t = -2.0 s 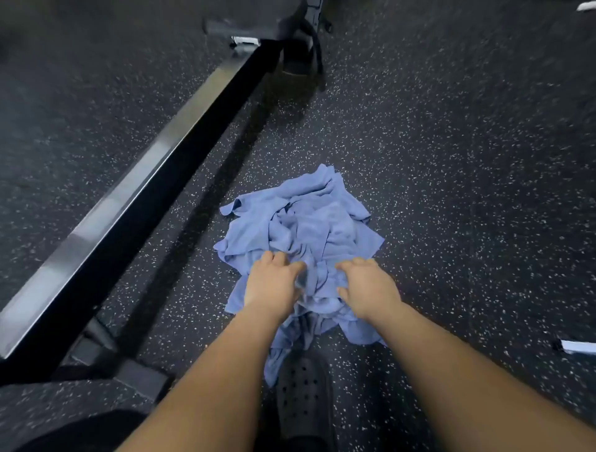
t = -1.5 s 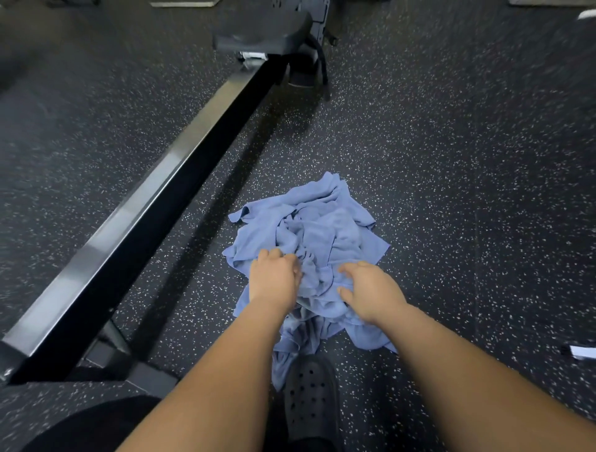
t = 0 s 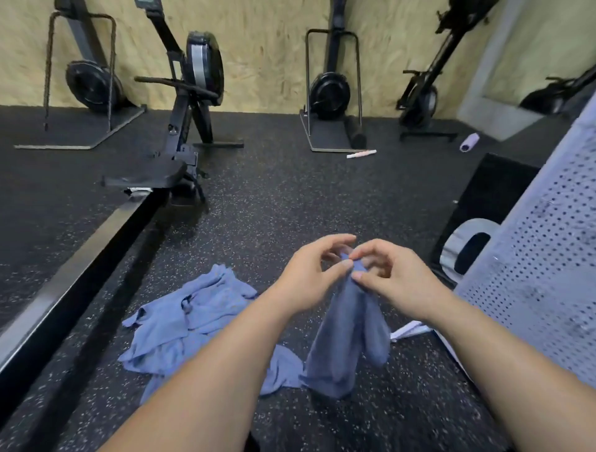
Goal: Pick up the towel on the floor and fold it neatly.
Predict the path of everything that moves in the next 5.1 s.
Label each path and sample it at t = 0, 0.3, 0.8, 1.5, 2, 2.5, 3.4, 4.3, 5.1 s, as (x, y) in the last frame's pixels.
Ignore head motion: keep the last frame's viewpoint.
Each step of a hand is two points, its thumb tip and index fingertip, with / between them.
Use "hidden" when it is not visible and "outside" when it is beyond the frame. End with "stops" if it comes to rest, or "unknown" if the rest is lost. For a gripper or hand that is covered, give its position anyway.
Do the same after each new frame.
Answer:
blue Yoga Fitness towel: (346, 331) (363, 318) (357, 307) (373, 307) (348, 286) (370, 299) (364, 300) (364, 286) (357, 291)
left hand: (347, 266)/(352, 245) (333, 250)/(333, 255) (354, 263)/(359, 257) (362, 265)/(362, 265) (293, 234)/(294, 237) (353, 270)/(356, 269) (349, 274)/(351, 275) (323, 253)/(323, 243) (355, 265)/(355, 254)
right hand: (356, 276)/(353, 263) (371, 290)/(371, 278) (358, 268)/(361, 265) (366, 280)/(371, 282) (388, 272)/(393, 275) (358, 270)/(360, 273) (358, 272)/(360, 271) (383, 265)/(374, 253) (366, 270)/(363, 265)

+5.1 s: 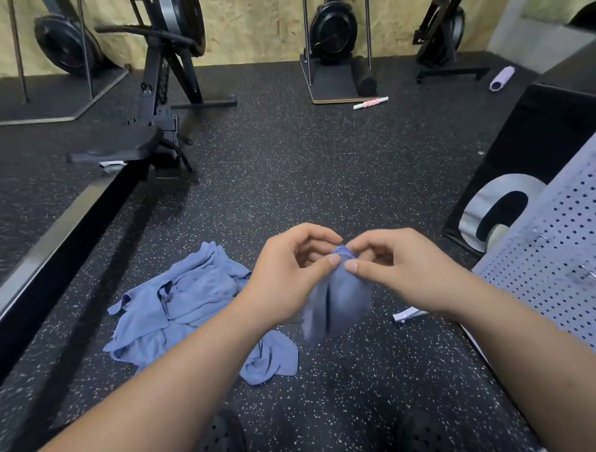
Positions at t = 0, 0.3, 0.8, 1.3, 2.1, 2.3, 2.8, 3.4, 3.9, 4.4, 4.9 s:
blue Yoga Fitness towel: (337, 296) (353, 316) (317, 277) (310, 248) (335, 242) (360, 252) (348, 266) (331, 295) (340, 297) (350, 280) (333, 278)
left hand: (335, 259)/(335, 244) (339, 267)/(342, 261) (256, 211)/(259, 211) (232, 198)/(236, 196) (232, 216)/(235, 216) (241, 217)/(246, 219) (279, 230)/(282, 234) (330, 248)/(330, 247) (327, 257)/(342, 252) (298, 243)/(299, 239) (293, 238)/(295, 234)
right hand: (350, 266)/(346, 259) (348, 269)/(351, 272) (380, 272)/(386, 269) (399, 239)/(408, 239) (410, 200)/(414, 209) (432, 184)/(421, 206) (415, 205)/(409, 218) (344, 248)/(344, 243) (341, 259)/(347, 253) (377, 238)/(379, 236) (374, 245)/(377, 244)

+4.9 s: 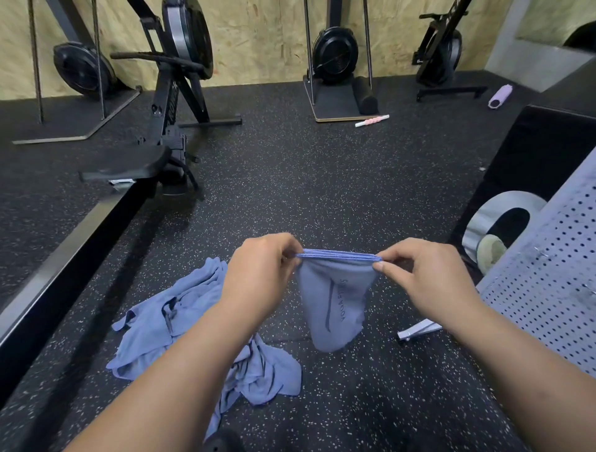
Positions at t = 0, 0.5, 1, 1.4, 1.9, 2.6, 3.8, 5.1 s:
blue Yoga Fitness towel: (335, 296) (360, 328) (327, 279) (320, 262) (338, 263) (345, 323) (343, 322) (362, 254)
left hand: (296, 257)/(298, 253) (343, 279)/(343, 271) (281, 220)/(284, 219) (241, 217)/(246, 218) (263, 234)/(273, 231) (353, 287)/(346, 286) (344, 272)/(348, 270) (278, 223)/(275, 232)
right hand: (376, 264)/(378, 263) (350, 283)/(353, 275) (377, 316)/(385, 308) (391, 275)/(392, 262) (402, 241)/(406, 242) (370, 286)/(375, 284) (364, 276)/(368, 269) (458, 216)/(466, 218)

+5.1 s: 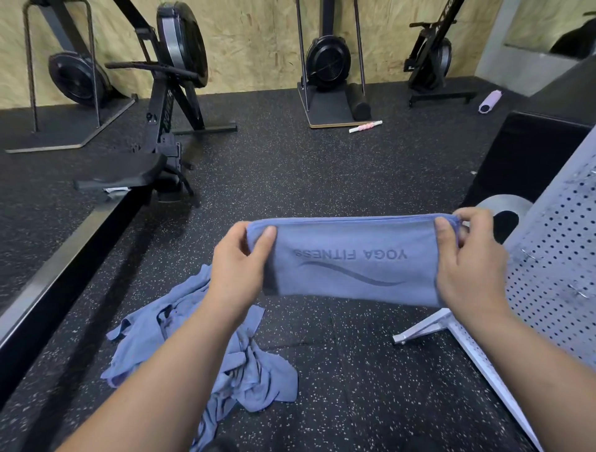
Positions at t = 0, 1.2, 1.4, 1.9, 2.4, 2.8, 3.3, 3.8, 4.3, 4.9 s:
blue Yoga Fitness towel: (352, 259) (346, 270) (345, 264) (339, 257) (351, 287) (345, 276) (370, 310) (375, 343) (374, 367) (379, 338)
left hand: (269, 230)/(267, 240) (274, 270)/(279, 248) (269, 260)/(275, 254) (255, 237)/(256, 237) (309, 283)/(300, 279) (336, 280)/(332, 303) (363, 303)/(345, 279) (371, 346)/(351, 311) (368, 370)/(365, 346) (375, 348)/(370, 322)
right hand: (443, 221)/(451, 222) (410, 273)/(402, 249) (413, 265)/(411, 261) (413, 255)/(409, 245) (386, 269)/(393, 260) (357, 308)/(336, 292) (377, 297)/(386, 260) (390, 356)/(394, 317) (389, 372)/(386, 364) (391, 348)/(385, 335)

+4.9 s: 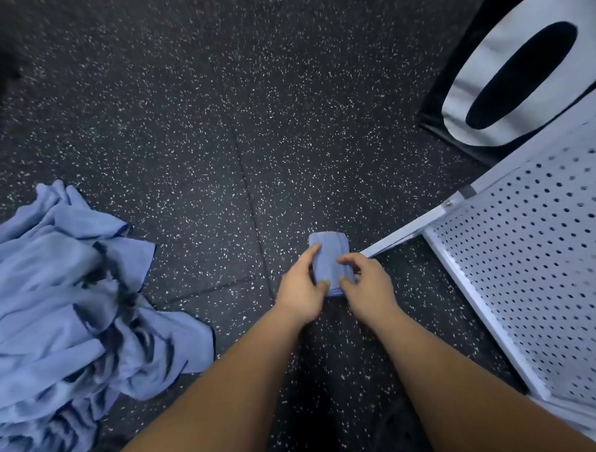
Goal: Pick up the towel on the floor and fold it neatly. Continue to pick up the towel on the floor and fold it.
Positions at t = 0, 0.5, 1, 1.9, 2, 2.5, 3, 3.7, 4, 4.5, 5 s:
blue towel: hidden hidden hidden hidden (56, 356) outside hidden hidden hidden outside outside
left hand: (323, 283)/(315, 245) (326, 285)/(316, 247) (227, 361)/(215, 306) (67, 381)/(57, 355) (56, 380)/(57, 364) outside unknown
right hand: (344, 281)/(337, 262) (342, 286)/(341, 262) (279, 310)/(286, 268) (156, 364)/(154, 316) (152, 365)/(151, 319) outside unknown

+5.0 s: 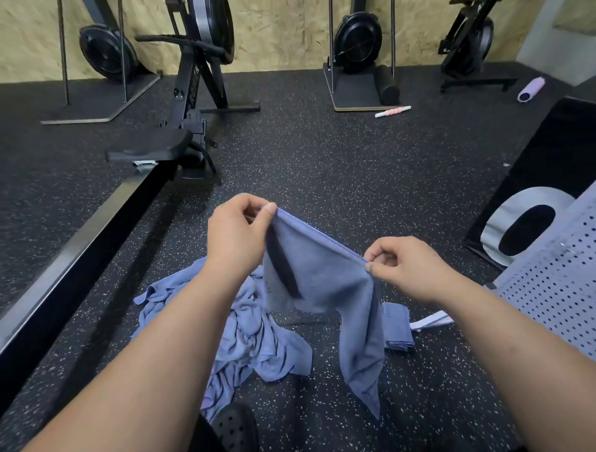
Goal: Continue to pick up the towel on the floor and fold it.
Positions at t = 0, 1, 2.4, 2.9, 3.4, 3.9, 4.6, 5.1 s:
blue towel: (331, 284) (325, 290) (357, 282) (342, 305) (340, 252) (353, 323) (341, 297) (333, 316)
left hand: (271, 205)/(269, 213) (286, 208)/(284, 210) (334, 254)/(335, 232) (313, 239)/(312, 245) (291, 227)/(288, 226) (327, 250)/(325, 231) (342, 255)/(341, 242) (317, 238)/(321, 236)
right hand: (370, 269)/(369, 268) (363, 268)/(363, 265) (368, 252)/(371, 252) (378, 256)/(380, 256) (392, 228)/(387, 225) (358, 253)/(358, 250) (354, 257)/(356, 261) (359, 274)/(357, 259)

